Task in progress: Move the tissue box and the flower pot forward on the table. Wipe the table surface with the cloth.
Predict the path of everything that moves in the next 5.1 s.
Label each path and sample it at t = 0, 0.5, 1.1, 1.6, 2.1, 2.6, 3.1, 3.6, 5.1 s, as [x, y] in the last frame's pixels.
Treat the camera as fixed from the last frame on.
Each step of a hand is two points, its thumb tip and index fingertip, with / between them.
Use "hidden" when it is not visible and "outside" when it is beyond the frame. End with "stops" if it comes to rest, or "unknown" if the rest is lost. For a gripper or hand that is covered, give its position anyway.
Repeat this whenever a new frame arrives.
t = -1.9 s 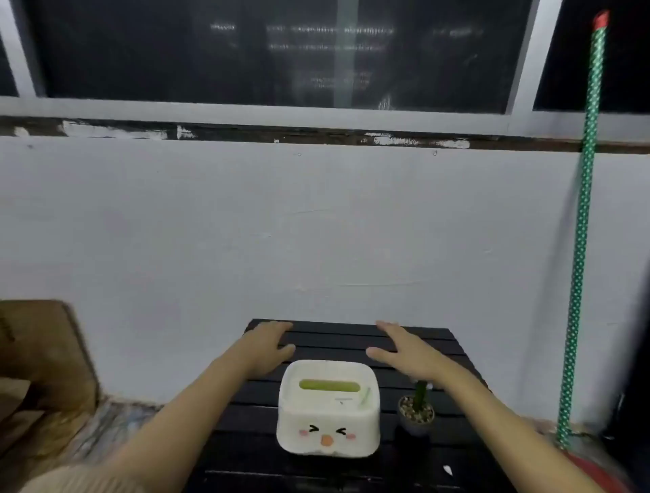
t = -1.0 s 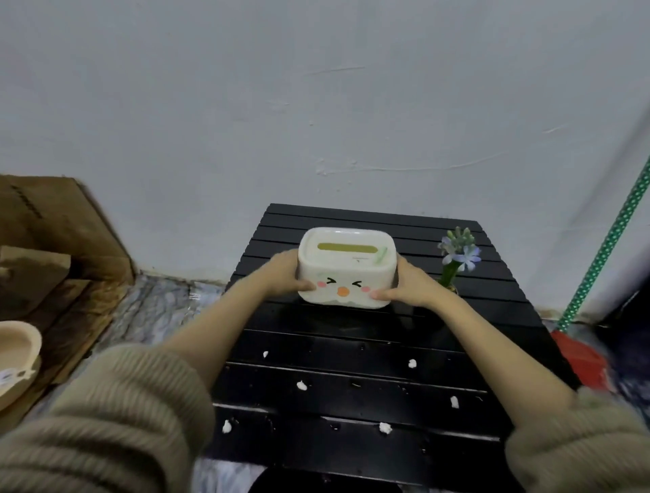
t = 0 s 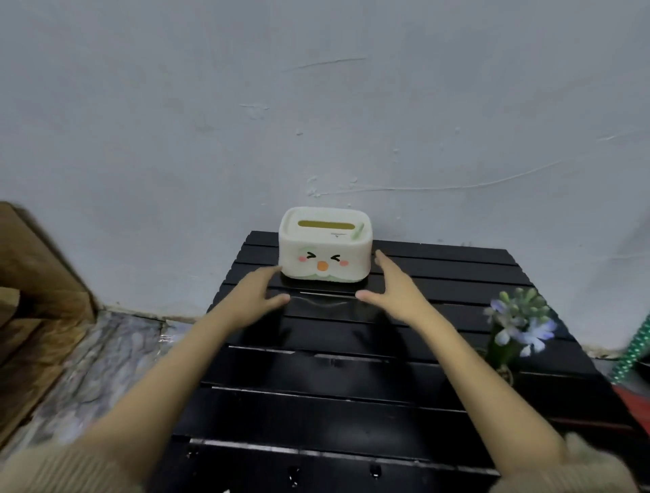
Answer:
small gray pot with blue flower: [496, 374] [496, 374] [496, 374] [444, 298] [406, 270] stops
blue cloth: hidden outside outside outside outside outside outside [571, 464] outside
left hand: [289, 295]/[283, 263] [302, 348]/[294, 314] [301, 348]/[295, 316] [300, 347]/[296, 314] [301, 346]/[296, 313] [343, 405]/[343, 356] outside/[300, 420] outside/[201, 463] outside
right hand: [355, 292]/[377, 247] [401, 457]/[413, 362] [463, 408]/[490, 340] [423, 316]/[445, 278] [392, 290]/[422, 254] [535, 448]/[544, 383] outside [578, 471]/[577, 427] outside

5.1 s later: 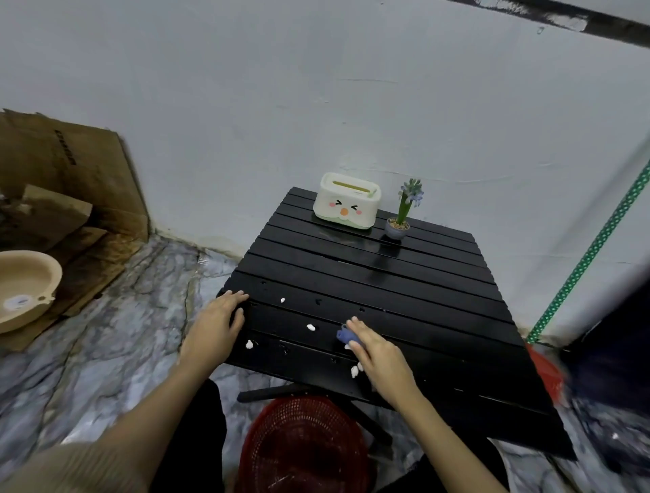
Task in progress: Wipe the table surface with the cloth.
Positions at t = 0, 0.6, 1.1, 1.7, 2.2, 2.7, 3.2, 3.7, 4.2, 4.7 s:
blue cloth: [349, 336] [344, 329] [294, 323] [321, 317] [301, 376] [294, 286] [254, 354] [286, 326] [287, 365] [414, 330]
white paper scrap: [249, 345] [249, 345] [249, 345] [249, 345] [249, 345] [249, 345] [254, 366] hidden hidden hidden
right hand: [347, 338]/[347, 317] [339, 329]/[329, 306] [292, 328]/[285, 307] [317, 319]/[309, 302] [304, 375]/[287, 361] [293, 285]/[287, 275] [255, 352]/[238, 342] [287, 326]/[273, 313] [287, 361]/[273, 349] [403, 308]/[400, 307]

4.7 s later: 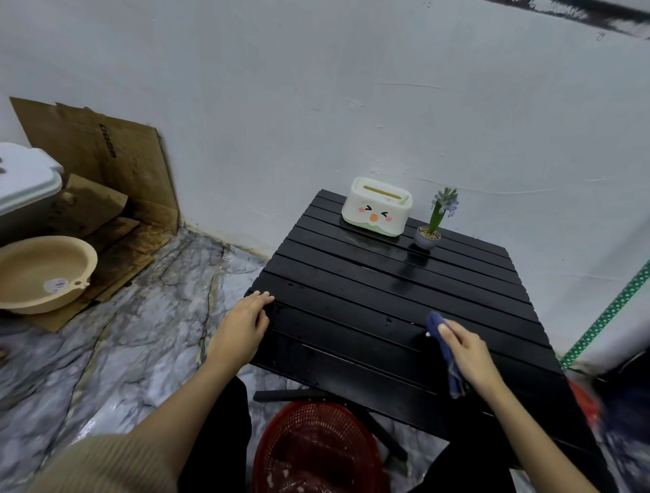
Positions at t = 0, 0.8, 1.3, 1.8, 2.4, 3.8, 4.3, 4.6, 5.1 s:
blue cloth: [445, 348] [404, 348] [366, 386] [354, 391] [447, 339] [427, 320] [449, 377] [518, 357] [335, 329]
right hand: [435, 323]/[430, 321] [396, 327]/[387, 317] [358, 370]/[342, 358] [351, 387]/[339, 369] [449, 331]/[453, 326] [433, 323]/[436, 313] [451, 385]/[451, 356] [522, 368]/[529, 356] [340, 333]/[341, 309]

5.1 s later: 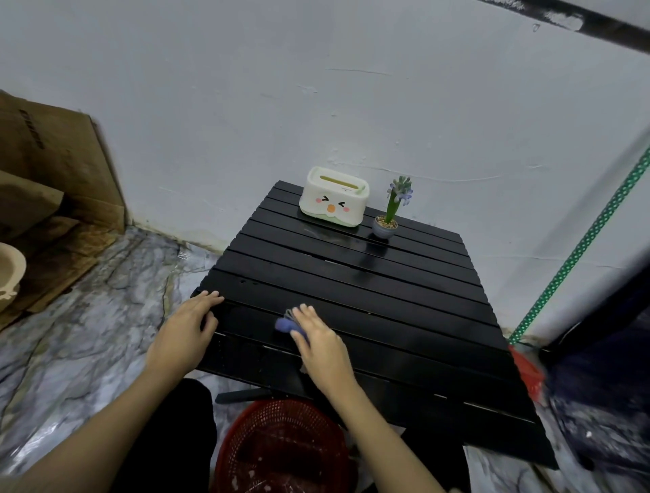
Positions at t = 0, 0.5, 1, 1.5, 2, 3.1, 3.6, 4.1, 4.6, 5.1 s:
blue cloth: [289, 325] [357, 297] [207, 314] [276, 285] [244, 374] [402, 367] [292, 308] [466, 370] [375, 306] [288, 416]
left hand: [210, 312]/[222, 296] [214, 310]/[224, 292] [199, 275]/[210, 260] [188, 276]/[197, 261] [206, 282]/[215, 267] [251, 314]/[262, 295] stops
right hand: [295, 328]/[295, 304] [360, 298]/[367, 284] [209, 308]/[204, 287] [277, 280]/[281, 262] [239, 378]/[231, 365] [407, 370]/[406, 344] [303, 309]/[306, 289] [473, 380]/[474, 359] [382, 307]/[382, 290] [291, 419]/[280, 385]

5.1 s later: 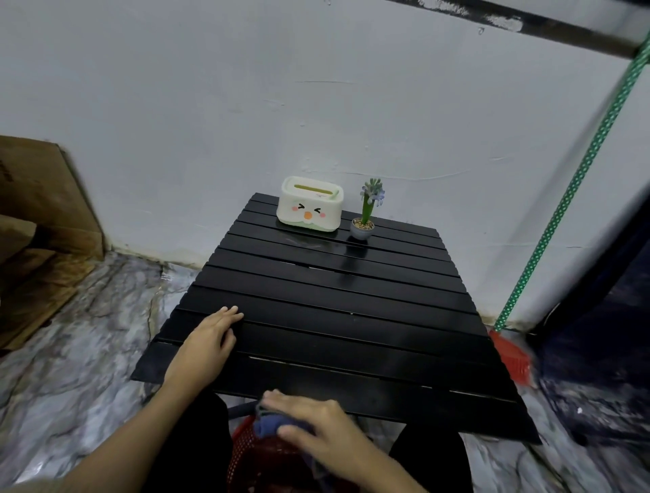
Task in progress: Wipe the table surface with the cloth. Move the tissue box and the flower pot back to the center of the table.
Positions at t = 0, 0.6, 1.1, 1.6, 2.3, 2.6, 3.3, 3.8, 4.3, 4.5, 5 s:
white tissue box with cartoon face: [310, 204] [310, 204] [310, 204] [310, 204] [310, 204] [310, 202] [326, 226] [333, 281] stops
blue cloth: [279, 425] [353, 314] [292, 352] [460, 363] hidden hidden [484, 366] stops
left hand: [231, 330]/[242, 311] [231, 329]/[242, 310] [230, 329]/[242, 310] [231, 329]/[243, 310] [267, 220]/[268, 204] [282, 212]/[275, 192] [296, 245]/[294, 219] [302, 312]/[298, 273] [266, 296]/[267, 273] stops
right hand: [276, 425]/[264, 392] [359, 316]/[364, 302] [295, 352]/[291, 325] [462, 373]/[464, 352] [341, 233]/[349, 213] [325, 223]/[339, 205] [344, 253]/[358, 220] [358, 312]/[370, 274] [369, 274]/[383, 252] [361, 252]/[383, 232] [353, 233]/[367, 222]

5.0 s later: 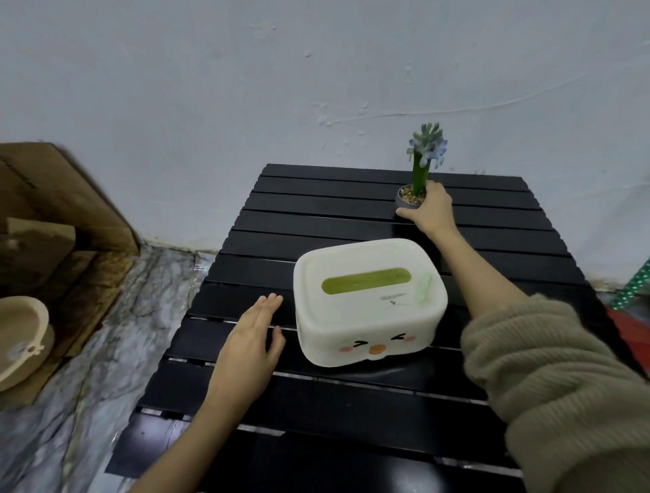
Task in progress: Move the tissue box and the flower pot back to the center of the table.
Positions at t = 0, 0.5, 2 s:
small gray pot with blue flower: [411, 197] [468, 270] [492, 315]
left hand: [276, 324]/[280, 291] [277, 326]/[279, 293] [326, 322]/[304, 262]
right hand: [397, 208]/[416, 187] [447, 288]/[470, 255] [414, 339]/[440, 280]

